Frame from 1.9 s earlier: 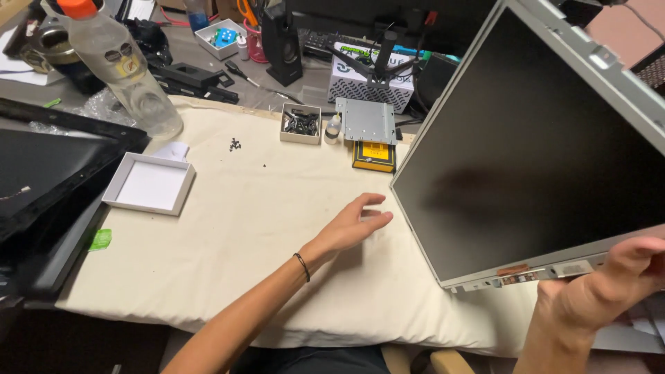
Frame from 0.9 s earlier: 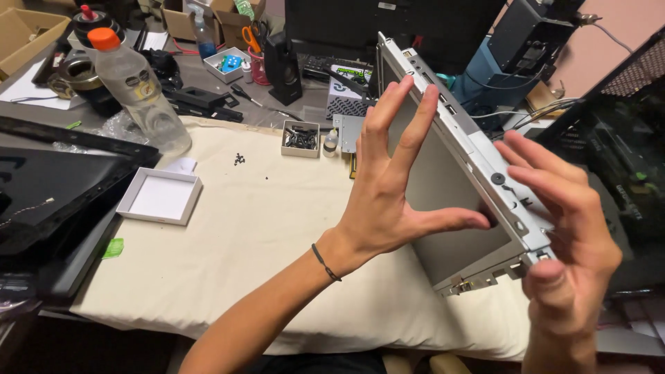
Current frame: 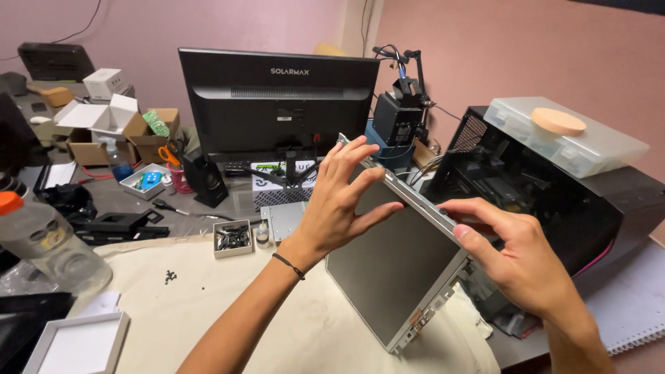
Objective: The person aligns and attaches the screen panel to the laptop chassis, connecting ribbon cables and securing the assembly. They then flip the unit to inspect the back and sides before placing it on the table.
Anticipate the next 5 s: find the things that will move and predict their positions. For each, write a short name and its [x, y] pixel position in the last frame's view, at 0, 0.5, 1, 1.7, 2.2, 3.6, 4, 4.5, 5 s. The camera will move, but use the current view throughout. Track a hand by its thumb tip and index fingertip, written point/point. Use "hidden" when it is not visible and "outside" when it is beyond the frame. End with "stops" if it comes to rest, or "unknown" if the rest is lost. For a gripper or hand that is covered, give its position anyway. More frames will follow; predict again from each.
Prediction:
silver-framed LCD screen panel: [393, 255] [395, 255] [396, 249] [378, 245] [370, 247] [379, 256] [322, 253] [302, 308] [245, 317]
perforated metal chassis: [410, 255] [413, 250] [413, 245] [391, 239] [388, 230] [404, 256] [332, 248] [290, 285] [242, 300]
left hand: [400, 207]/[384, 177] [442, 225]/[434, 203] [453, 242]/[433, 199] [360, 206]/[334, 182] [400, 251]/[354, 185] [455, 279]/[440, 231] [398, 312]/[389, 266] [242, 332]/[213, 297] [111, 371]/[114, 347]
right hand: [457, 229]/[438, 209] [469, 221]/[448, 206] [465, 226]/[447, 206] [449, 244]/[428, 223] [433, 258]/[413, 236] [456, 313]/[449, 263] [384, 347]/[392, 323] [392, 286]/[389, 274] [359, 274]/[348, 256]

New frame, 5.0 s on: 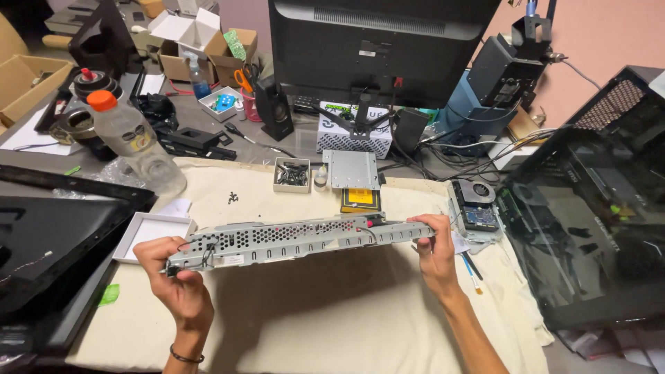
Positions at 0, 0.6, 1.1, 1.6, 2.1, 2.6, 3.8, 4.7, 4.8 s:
silver-framed LCD screen panel: [301, 255] [279, 267] [286, 225] [289, 215] [292, 216] [299, 218] [300, 220] [295, 217] [295, 217]
perforated metal chassis: [301, 238] [259, 250] [263, 199] [254, 186] [268, 179] [282, 181] [284, 177] stops
left hand: [181, 273]/[185, 250] [144, 279]/[156, 261] [166, 212]/[159, 205] [147, 191]/[174, 177] [213, 203]/[172, 187] [222, 207]/[179, 196] [225, 205]/[200, 190] [209, 201]/[158, 176] [201, 199]/[162, 183]
right hand: [425, 242]/[415, 220] [398, 262]/[400, 239] [399, 198]/[401, 193] [420, 180]/[390, 186] [422, 176]/[394, 193] [431, 197]/[392, 212] [419, 179]/[395, 201] [424, 211]/[432, 202] [413, 214]/[424, 207]

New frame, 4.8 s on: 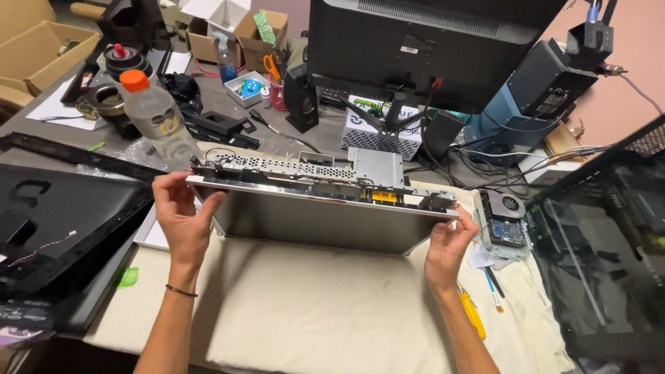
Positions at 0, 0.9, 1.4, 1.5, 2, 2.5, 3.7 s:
silver-framed LCD screen panel: [320, 218] [316, 229] [323, 248] [321, 260] [313, 261] [312, 263] [316, 238]
perforated metal chassis: [322, 179] [312, 190] [323, 232] [318, 256] [312, 268] [306, 272] [306, 272]
left hand: [224, 192]/[186, 172] [206, 212]/[217, 202] [212, 210]/[220, 219] [217, 215]/[223, 229] [230, 215]/[228, 231] [225, 212]/[229, 231] [262, 151]/[285, 142]
right hand: [444, 225]/[454, 218] [442, 238]/[429, 211] [447, 234]/[439, 227] [437, 234]/[430, 233] [405, 229]/[402, 237] [405, 228]/[410, 252] [465, 239]/[445, 253]

